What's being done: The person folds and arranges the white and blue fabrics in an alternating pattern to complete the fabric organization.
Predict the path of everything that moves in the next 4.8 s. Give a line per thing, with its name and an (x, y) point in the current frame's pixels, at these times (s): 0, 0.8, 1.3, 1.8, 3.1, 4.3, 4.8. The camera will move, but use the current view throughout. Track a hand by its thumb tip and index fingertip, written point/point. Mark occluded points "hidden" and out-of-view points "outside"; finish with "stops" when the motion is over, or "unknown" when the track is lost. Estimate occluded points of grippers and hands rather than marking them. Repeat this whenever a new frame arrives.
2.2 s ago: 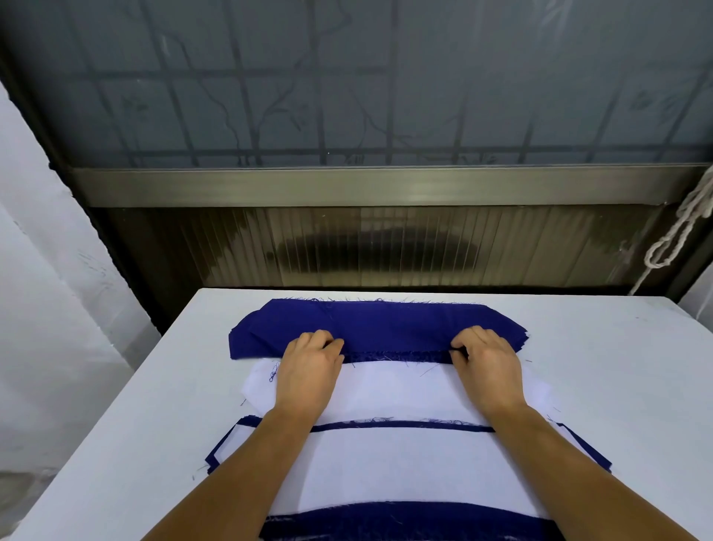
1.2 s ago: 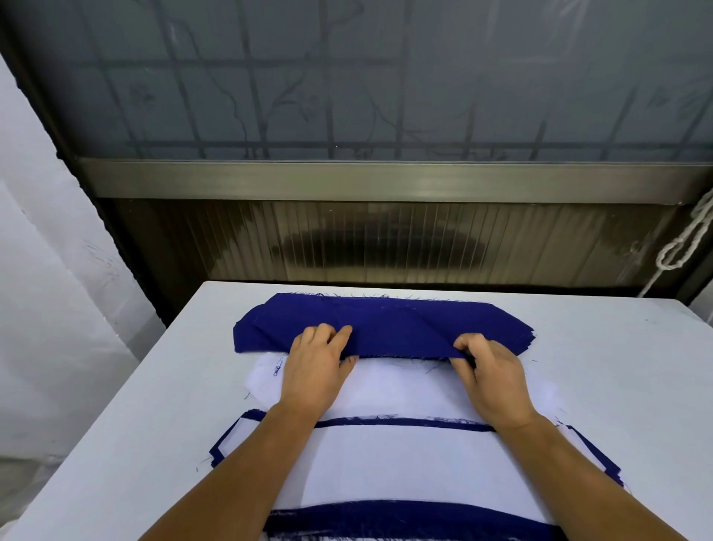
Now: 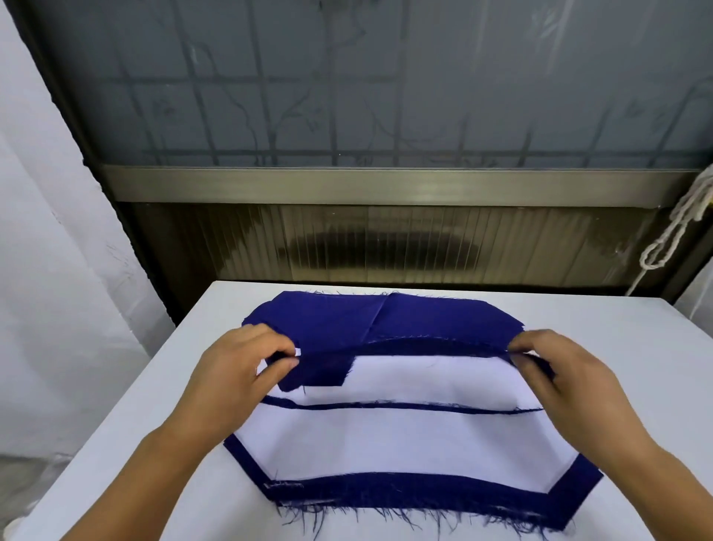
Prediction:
blue fabric piece: (401, 346) (409, 440) (408, 447) (402, 444) stops
left hand: (293, 360)/(293, 358) (298, 463)/(311, 456) (318, 464)/(310, 462) (338, 424)/(324, 434) (338, 329)/(321, 315) (327, 357)/(336, 351) (343, 336)/(340, 325)
right hand: (521, 356)/(509, 354) (533, 461)/(514, 462) (525, 453)/(526, 468) (488, 429)/(496, 439) (444, 338)/(438, 316) (452, 337)/(447, 338) (449, 338)/(445, 336)

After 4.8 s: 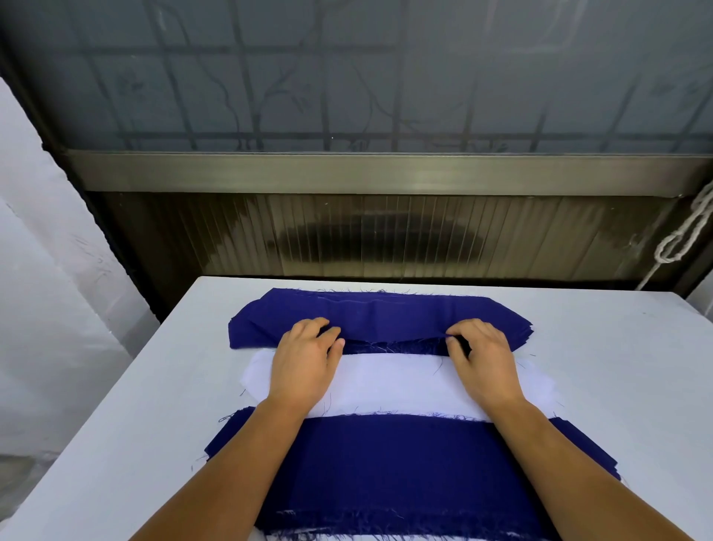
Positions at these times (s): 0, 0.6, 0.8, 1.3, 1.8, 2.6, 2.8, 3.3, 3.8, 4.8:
blue fabric piece: (382, 318) (384, 316) (391, 361) (404, 449) (408, 476) (414, 477) (414, 479) (425, 491) stops
left hand: (338, 339)/(335, 326) (311, 334)/(312, 327) (289, 352)/(290, 344) (292, 409)/(297, 408) (277, 484)/(280, 485) (282, 490)/(279, 495) (278, 510)/(271, 507) (293, 491)/(275, 503) (347, 425)/(343, 409) (357, 411)/(351, 374)
right hand: (452, 340)/(448, 337) (468, 339)/(460, 329) (490, 357)/(482, 355) (517, 392)/(515, 400) (553, 473)/(541, 481) (577, 491)/(547, 490) (576, 490)/(544, 489) (566, 499)/(544, 486) (487, 429)/(495, 441) (458, 411)/(457, 396)

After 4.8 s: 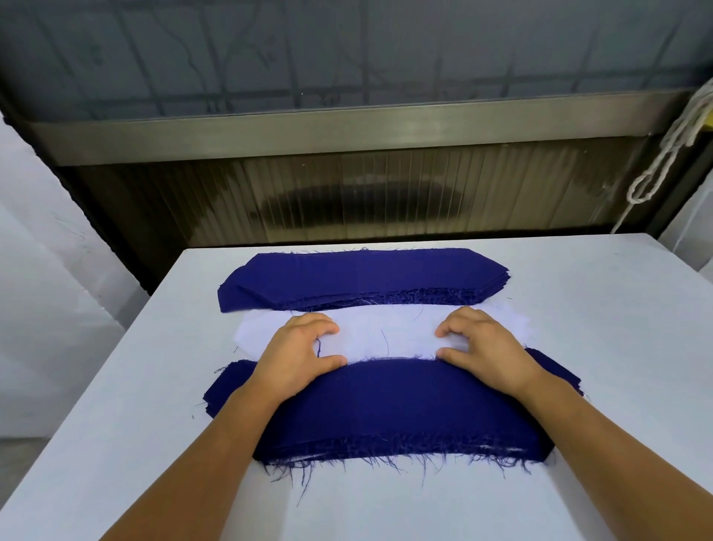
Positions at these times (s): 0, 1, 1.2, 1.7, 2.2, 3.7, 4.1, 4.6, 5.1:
white fabric piece: (384, 332) (383, 329) (383, 328) (384, 325) (385, 347) (403, 391) (402, 394) (392, 397) (392, 397)
left hand: (344, 359)/(337, 327) (314, 335)/(318, 332) (315, 327)/(318, 328) (306, 326)/(313, 321) (277, 338)/(293, 334) (282, 425)/(304, 406) (288, 432)/(306, 408) (307, 359)/(305, 365) (345, 351)/(341, 327)
right hand: (438, 351)/(437, 338) (450, 322)/(450, 334) (454, 331)/(448, 330) (463, 321)/(452, 317) (489, 342)/(484, 348) (527, 409)/(493, 392) (517, 412)/(493, 398) (480, 347)/(477, 344) (445, 332)/(444, 334)

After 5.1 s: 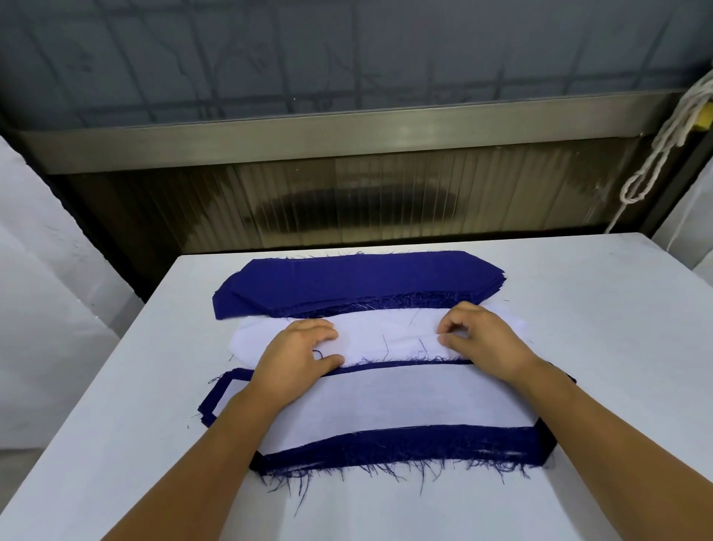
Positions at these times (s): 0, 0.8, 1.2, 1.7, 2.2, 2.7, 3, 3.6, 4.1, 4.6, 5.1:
white fabric piece: (382, 337) (384, 335) (380, 332) (383, 327) (382, 319) (384, 373) (377, 335) (387, 394) (389, 397) stops
left hand: (342, 357)/(337, 332) (319, 345)/(328, 340) (308, 331)/(309, 334) (328, 333)/(320, 339) (305, 333)/(315, 321) (289, 358)/(287, 363) (275, 330)/(280, 332) (285, 434)/(296, 414) (299, 433)/(296, 414) (295, 427)/(298, 415) (288, 377)/(263, 402)
right hand: (442, 336)/(441, 338) (452, 321)/(446, 328) (458, 311)/(450, 314) (454, 325)/(446, 319) (471, 318)/(451, 310) (478, 352)/(472, 362) (477, 321)/(466, 326) (514, 419)/(486, 380) (509, 419)/(489, 389) (510, 414)/(491, 395) (525, 381)/(518, 381)

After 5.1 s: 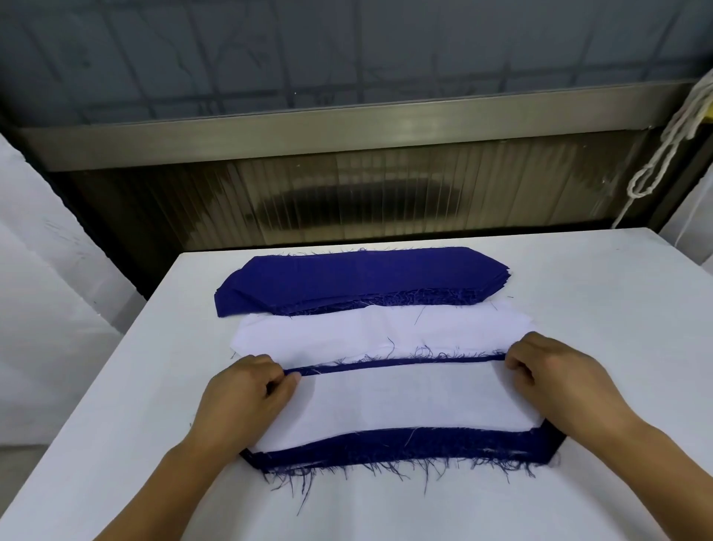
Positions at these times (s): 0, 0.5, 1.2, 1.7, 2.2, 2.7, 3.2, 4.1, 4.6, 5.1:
blue fabric piece: (364, 274) (364, 274) (363, 273) (363, 276) (363, 277) (363, 278) (363, 294) (382, 321) (391, 400) (392, 400)
left hand: (291, 375)/(266, 400) (316, 304)/(311, 276) (311, 304)/(311, 284) (298, 308)/(306, 310) (326, 315)/(332, 299) (342, 324)/(354, 298) (307, 310)/(300, 311) (241, 359)/(257, 336) (279, 422)/(289, 420) (281, 433)/(295, 410)
right hand: (530, 379)/(523, 378) (437, 290)/(430, 265) (440, 284)/(435, 283) (431, 294)/(431, 292) (429, 297)/(431, 290) (413, 283)/(435, 300) (432, 318)/(439, 319) (535, 318)/(510, 305) (538, 423)/(500, 393) (534, 425)/(502, 396)

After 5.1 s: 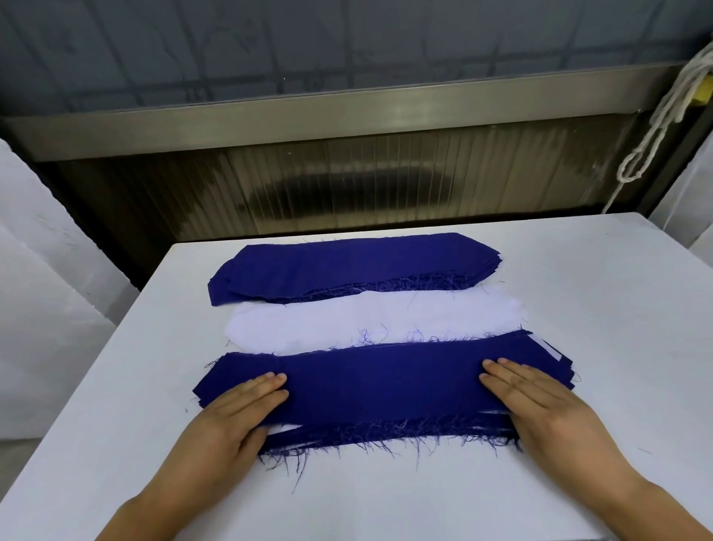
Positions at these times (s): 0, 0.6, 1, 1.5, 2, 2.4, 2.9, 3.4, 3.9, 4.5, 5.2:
blue fabric piece: (356, 262) (356, 262) (356, 262) (356, 262) (363, 253) (361, 251) (359, 252) (356, 253) (355, 255) (363, 321) (380, 333)
left hand: (275, 415)/(289, 394) (282, 415)/(289, 396) (322, 339)/(307, 360) (320, 289)/(312, 262) (308, 289)/(313, 269) (304, 290)/(308, 295) (307, 289)/(311, 288) (324, 292)/(318, 273) (299, 292)/(308, 283) (243, 330)/(254, 325) (254, 373)/(259, 369)
right hand: (522, 403)/(492, 376) (503, 406)/(493, 385) (452, 353)/(469, 370) (436, 280)/(432, 265) (438, 274)/(427, 271) (434, 270)/(430, 271) (433, 272)/(428, 270) (428, 273)/(426, 273) (427, 278)/(423, 269) (448, 329)/(448, 332) (508, 350)/(487, 347)

